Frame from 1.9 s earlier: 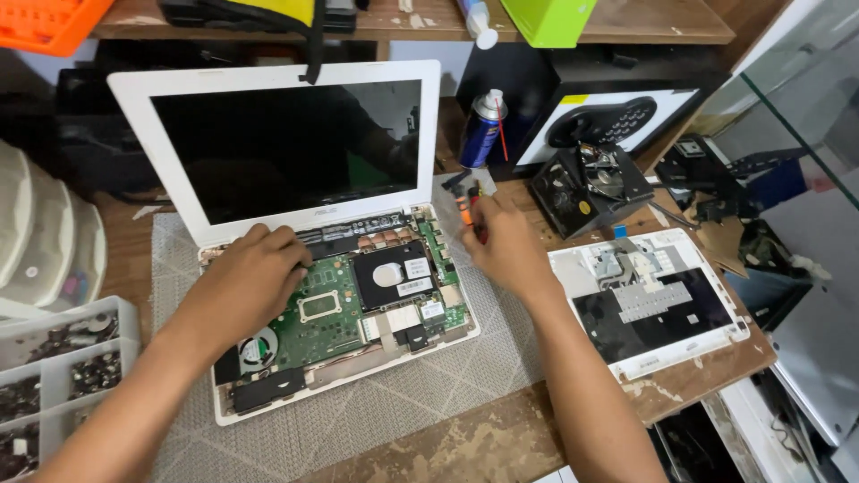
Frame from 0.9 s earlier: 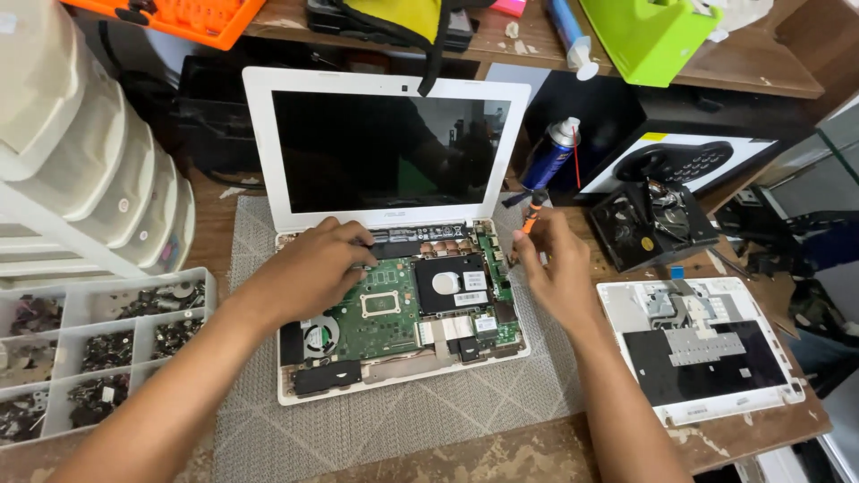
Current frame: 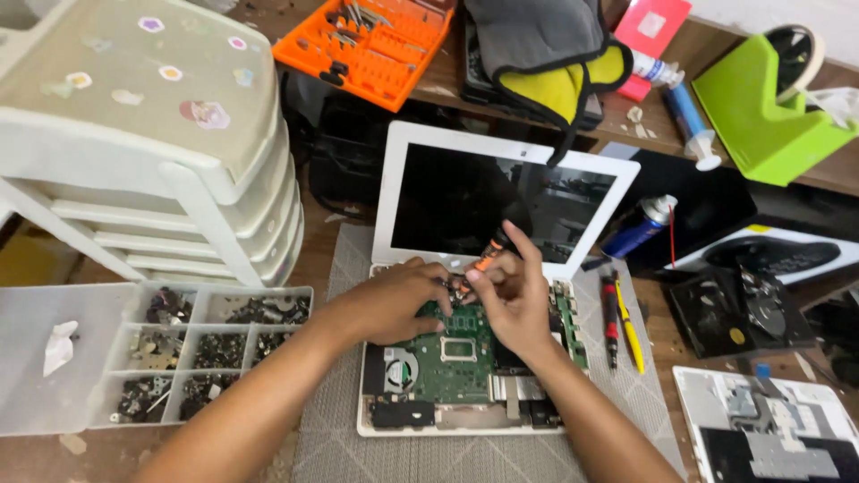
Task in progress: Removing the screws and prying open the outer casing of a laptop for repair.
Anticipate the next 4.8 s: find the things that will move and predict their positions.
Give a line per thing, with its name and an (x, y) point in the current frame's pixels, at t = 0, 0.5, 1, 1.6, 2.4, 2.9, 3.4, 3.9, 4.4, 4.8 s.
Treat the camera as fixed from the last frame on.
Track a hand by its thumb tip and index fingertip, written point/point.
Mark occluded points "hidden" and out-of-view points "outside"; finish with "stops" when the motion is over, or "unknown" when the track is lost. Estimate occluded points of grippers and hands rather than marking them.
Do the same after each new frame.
orange and black screwdriver: (483, 263) (494, 271) (487, 279) (482, 287) (492, 292) (488, 290) (484, 288) (480, 286) hidden hidden
left hand: (439, 328)/(441, 319) (434, 318)/(448, 299) (432, 315)/(450, 296) (438, 303)/(455, 284) (493, 288)/(523, 266) (487, 290)/(516, 262) (492, 293)/(505, 256) (479, 299)/(485, 284) (475, 306)/(470, 311) (471, 304)/(474, 306)
right hand: (476, 277)/(512, 225) (483, 278)/(521, 236) (478, 288)/(512, 250) (471, 293)/(503, 259) (475, 302)/(498, 275) (469, 297)/(493, 271) (480, 302)/(496, 273) (494, 265)/(487, 257) (468, 294)/(499, 310) (471, 301)/(485, 310)

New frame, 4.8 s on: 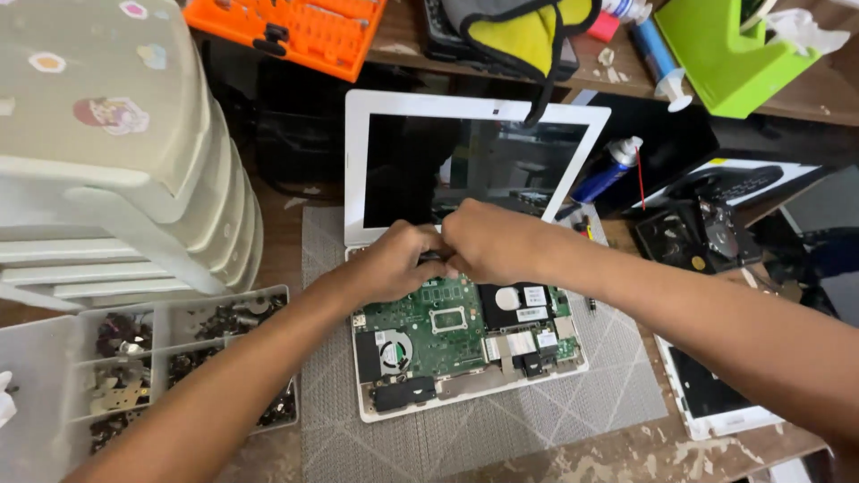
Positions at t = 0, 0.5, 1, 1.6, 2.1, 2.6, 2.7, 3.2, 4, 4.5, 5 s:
orange and black screwdriver: hidden hidden (559, 255) (572, 292) stops
left hand: (456, 275)/(459, 275) (461, 282)/(453, 271) (439, 280)/(441, 272) (420, 278)/(432, 285) (422, 294)/(437, 285) (438, 308)/(450, 293) (439, 307)/(449, 293) (437, 309)/(449, 295) (435, 306)/(440, 277) (437, 302)/(434, 265) (458, 273)/(471, 250)
right hand: (455, 270)/(469, 277) (453, 276)/(473, 274) (578, 261)/(573, 264) (574, 280)/(574, 269) (556, 202)/(554, 192) (552, 201)/(550, 187) (550, 200)/(553, 185) (564, 215)/(558, 208) (496, 268)/(486, 263) (454, 263)/(448, 262) (448, 266)/(450, 269)

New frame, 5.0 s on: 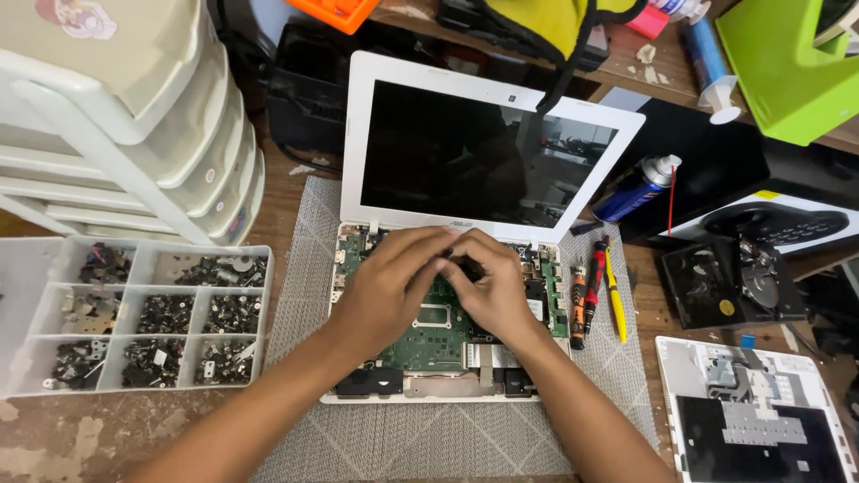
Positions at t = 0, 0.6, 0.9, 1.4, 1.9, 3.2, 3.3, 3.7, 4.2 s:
white laptop with exposed motherboard: (455, 239) (455, 239) (455, 239) (455, 239) (455, 239) (457, 245) (461, 249) (458, 261) (463, 268)
left hand: (441, 263)/(459, 240) (453, 258)/(459, 257) (456, 257)/(456, 253) (428, 283)/(432, 275) (433, 283)/(434, 276) (382, 247)/(362, 201) (384, 247)/(344, 191) (354, 244)/(334, 196) (418, 307)/(310, 203)
right hand: (436, 255)/(438, 259) (445, 256)/(450, 269) (446, 261)/(448, 271) (649, 204)/(635, 179) (576, 166)/(572, 150) (583, 223)/(567, 224) (589, 227)/(573, 226) (604, 240)/(585, 241) (626, 240)/(601, 243)

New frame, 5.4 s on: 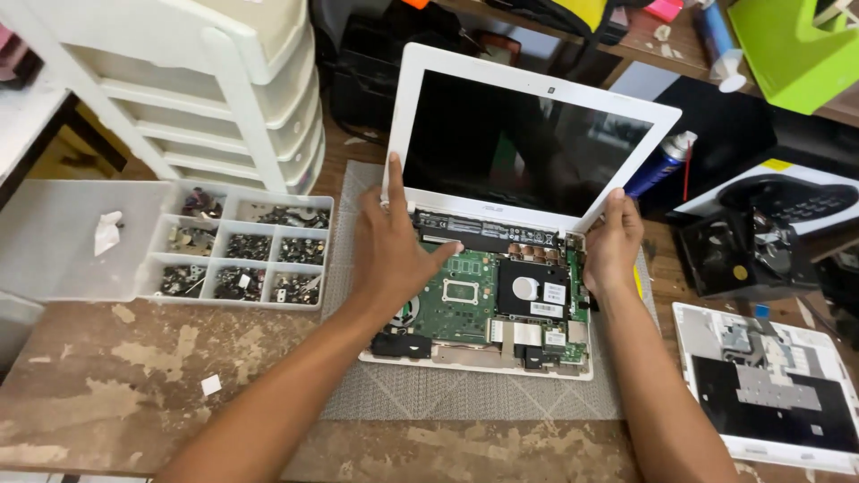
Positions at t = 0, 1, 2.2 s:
left hand: (457, 254)/(387, 158) (444, 251)/(450, 224) (455, 270)/(456, 255)
right hand: (622, 193)/(604, 199) (607, 231)/(605, 216) (602, 253)/(602, 239)

